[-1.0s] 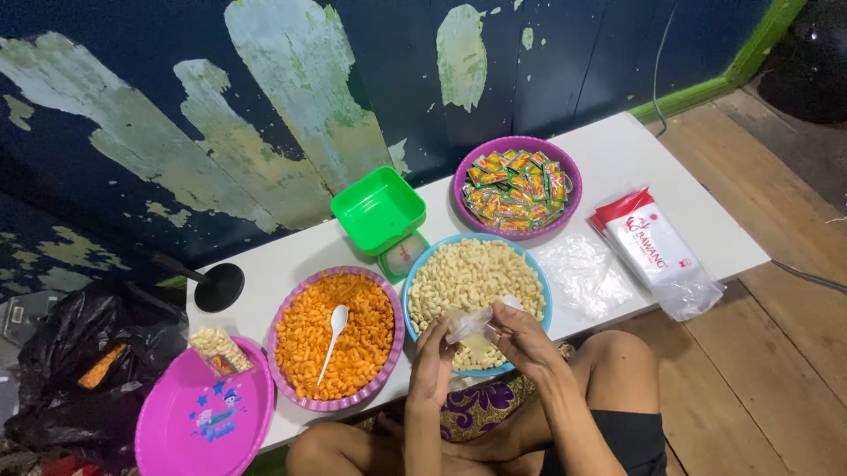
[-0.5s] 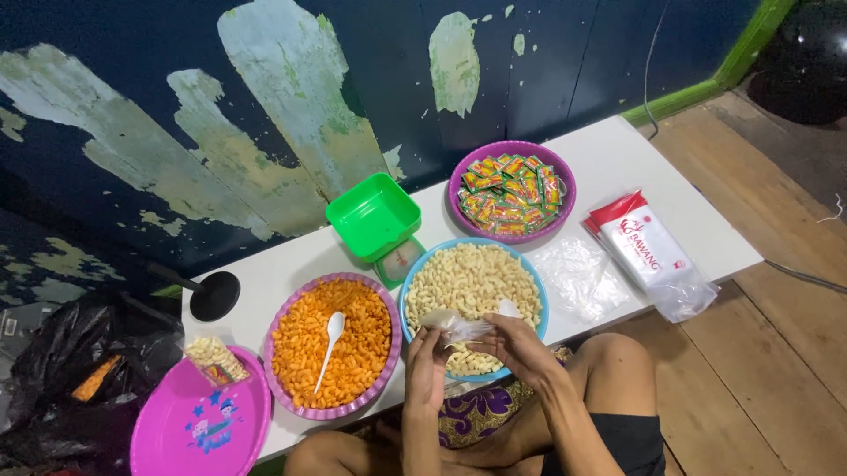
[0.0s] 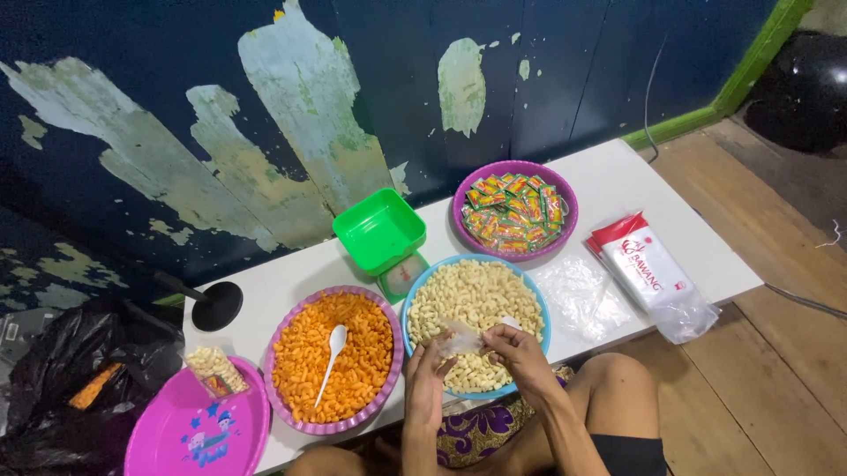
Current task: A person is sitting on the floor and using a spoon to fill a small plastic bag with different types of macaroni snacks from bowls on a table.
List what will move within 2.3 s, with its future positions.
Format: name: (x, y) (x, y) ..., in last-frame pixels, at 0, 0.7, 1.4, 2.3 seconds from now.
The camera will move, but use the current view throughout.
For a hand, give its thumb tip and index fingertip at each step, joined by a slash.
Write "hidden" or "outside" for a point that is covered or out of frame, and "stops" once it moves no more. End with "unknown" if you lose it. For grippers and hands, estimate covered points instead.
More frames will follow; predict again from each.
small clear plastic bag: (461, 340) (456, 339) (461, 342) (475, 353)
left hand: (434, 344)/(444, 336) (430, 344)/(441, 339) (435, 347)/(442, 340) (470, 360)/(466, 353)

